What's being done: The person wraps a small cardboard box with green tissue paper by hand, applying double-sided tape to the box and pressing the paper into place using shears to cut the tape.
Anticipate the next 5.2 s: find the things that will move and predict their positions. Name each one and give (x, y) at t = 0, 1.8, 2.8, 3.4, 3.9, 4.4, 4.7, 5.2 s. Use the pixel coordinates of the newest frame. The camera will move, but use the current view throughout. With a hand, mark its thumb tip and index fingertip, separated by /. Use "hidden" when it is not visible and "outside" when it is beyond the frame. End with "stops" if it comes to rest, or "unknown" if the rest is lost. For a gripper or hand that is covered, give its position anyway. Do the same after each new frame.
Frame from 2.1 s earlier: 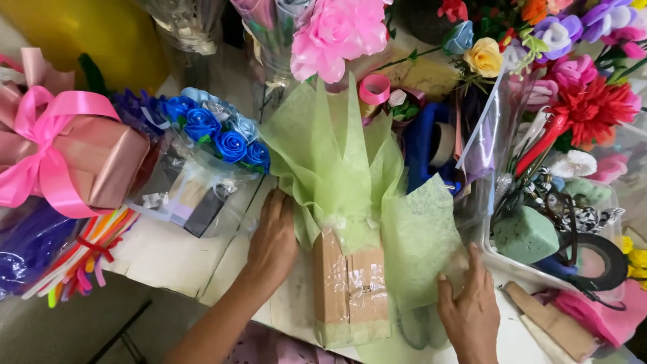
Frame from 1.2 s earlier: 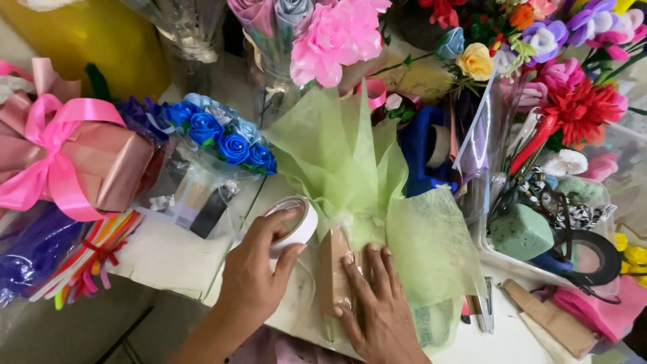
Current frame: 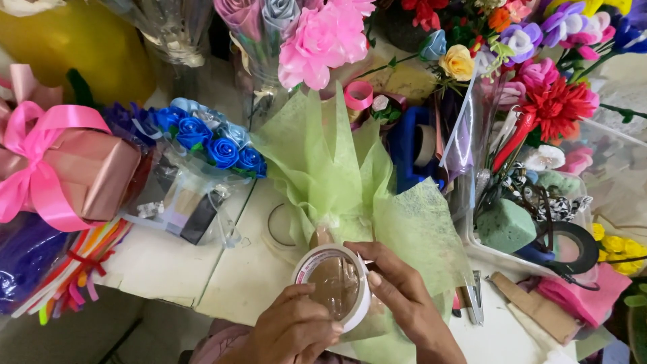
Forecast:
white double-sided tape roll: (331, 288) hidden (326, 302) (340, 282) (340, 278) (343, 310) (342, 321) (340, 329)
blue-handled scissors: (417, 284) (417, 284) (415, 311) (445, 341) (469, 345) (497, 349) (428, 327) (421, 326)
green tissue paper sheet: (425, 241) (432, 232) (426, 249) (401, 258) stops
right hand: (369, 272)/(346, 247) (440, 298)/(447, 274) (432, 326)/(421, 313) (448, 355)/(457, 333) unknown

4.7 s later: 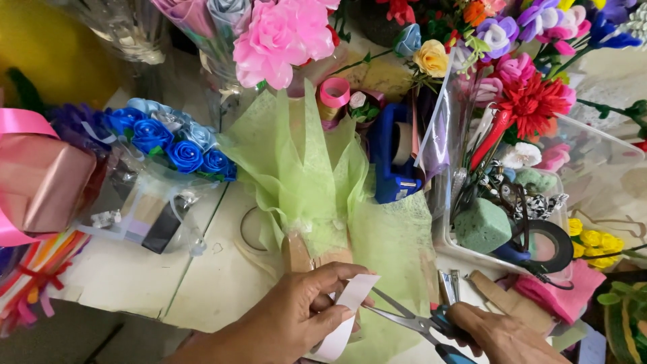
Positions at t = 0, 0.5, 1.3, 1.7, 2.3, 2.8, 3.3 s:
white double-sided tape roll: (335, 326) (331, 331) (327, 332) (322, 331) (311, 318) stops
blue-handled scissors: (422, 326) (414, 325) (414, 329) (408, 322) (406, 326) (383, 323) (385, 334)
small white tape piece: hidden hidden hidden (362, 271) (341, 244) (338, 239) (341, 247)
left hand: (352, 313)/(376, 278) (351, 320)/(376, 288) (347, 326)/(373, 284) (347, 325)/(371, 263) (330, 314)/(344, 232) (331, 318)/(337, 226) (331, 326)/(341, 233)
right hand: outside/(473, 346) outside/(437, 335) (441, 360)/(477, 348) outside/(437, 314) outside/(444, 343) (406, 353)/(420, 333) (425, 363)/(447, 353)

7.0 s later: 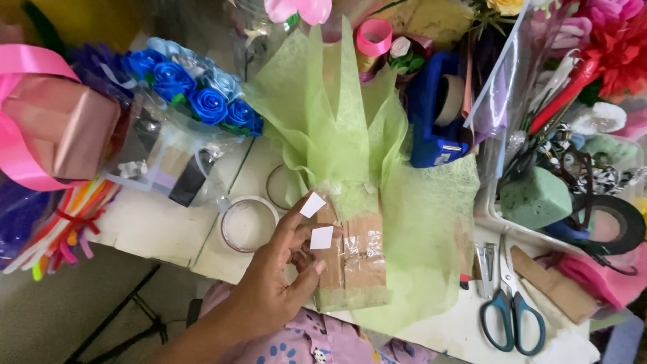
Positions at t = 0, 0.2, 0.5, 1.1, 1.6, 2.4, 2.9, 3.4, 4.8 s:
small white tape piece: (312, 205) (343, 228) (358, 231) (337, 221) hidden hidden hidden (346, 243) (341, 237)
small white tape piece: (321, 238) (338, 265) (336, 276) (364, 282) (352, 286) (349, 286) (347, 280) (342, 287) (342, 287)
left hand: (321, 262)/(312, 193) (332, 286)/(345, 212) (333, 291)/(366, 227) (322, 276)/(337, 213) (324, 287)/(341, 232) (333, 285)/(353, 236) (346, 290)/(354, 233) (343, 295)/(347, 240) (315, 257)/(325, 220)

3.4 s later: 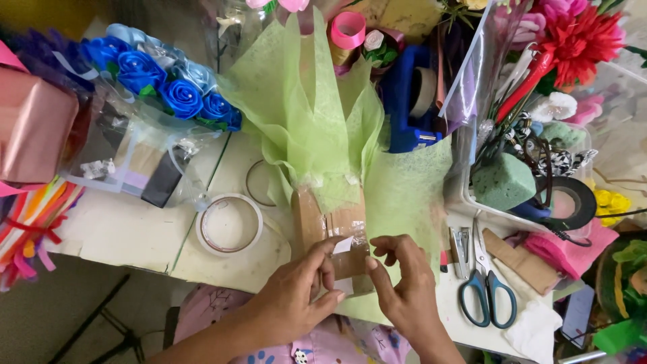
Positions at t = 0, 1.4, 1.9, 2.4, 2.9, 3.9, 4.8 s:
white double-sided tape roll: (229, 225) (229, 225) (229, 225) (229, 225) (229, 225) (258, 254) (279, 265)
left hand: (341, 297)/(341, 241) (308, 260)/(317, 222) (322, 267)/(334, 240) (327, 266)/(331, 240) (282, 246)/(278, 231) (279, 284)/(274, 274) (288, 283)/(292, 262)
right hand: (368, 260)/(372, 249) (346, 247)/(350, 252) (348, 248)/(348, 248) (340, 256)/(341, 234) (336, 273)/(340, 235) (293, 255)/(287, 241) (307, 266)/(306, 271)

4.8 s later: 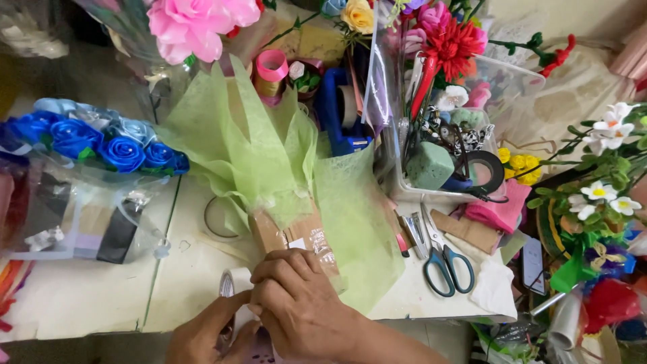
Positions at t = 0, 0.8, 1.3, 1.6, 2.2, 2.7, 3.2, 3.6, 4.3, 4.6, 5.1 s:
white double-sided tape roll: (236, 301) (218, 288) (217, 287) (210, 291) (194, 308) (183, 314) (184, 314) (181, 318) (180, 318) (184, 297) (170, 278)
blue-handled scissors: (440, 250) (439, 255) (453, 256) (421, 264) (347, 283) (296, 276) (265, 286) (248, 293) (248, 299) (253, 299) (454, 288)
small white tape piece: hidden hidden hidden hidden hidden hidden hidden hidden (215, 269) (207, 256) (213, 250)
left hand: (256, 317)/(256, 297) (225, 301)/(222, 274) (228, 285)/(220, 266) (232, 293)/(216, 269) (218, 301)/(218, 261) (215, 304)/(215, 265) (217, 307)/(216, 267) (216, 310)/(217, 268) (217, 306)/(219, 263) (212, 306)/(213, 250) (207, 289)/(218, 242)
right hand: (259, 295)/(260, 300) (445, 280)/(456, 277) (464, 288)/(478, 272) unknown

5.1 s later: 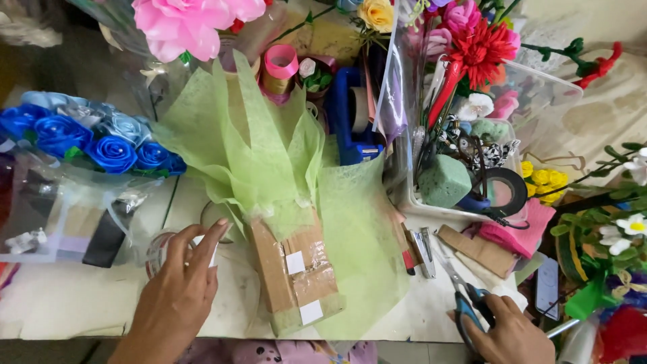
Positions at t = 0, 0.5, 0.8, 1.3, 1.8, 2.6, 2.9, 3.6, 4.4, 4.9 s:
white double-sided tape roll: (174, 255) (194, 260) (181, 273) stops
blue-handled scissors: (460, 288) (460, 274) (429, 291) stops
small white tape piece: (218, 231) (262, 254) (291, 269) (293, 288) (303, 240) (286, 235) (282, 233) (286, 230) stops
left hand: (210, 269)/(223, 223) (234, 265)/(220, 226) (284, 311)/(290, 258) (285, 320)/(303, 273) (279, 297)/(267, 243) (286, 289)/(277, 243) (279, 265)/(279, 234) (277, 264)/(278, 236) (303, 266)/(288, 222) (301, 257)/(282, 215)
right hand: (459, 309)/(479, 312) (455, 286)/(484, 290) (427, 269)/(430, 258) (308, 281)/(304, 278) (314, 236)/(318, 241) (299, 230)/(302, 232) (297, 230)/(299, 234) (289, 252)/(290, 227) (407, 249)/(391, 237) (408, 255)/(394, 243)

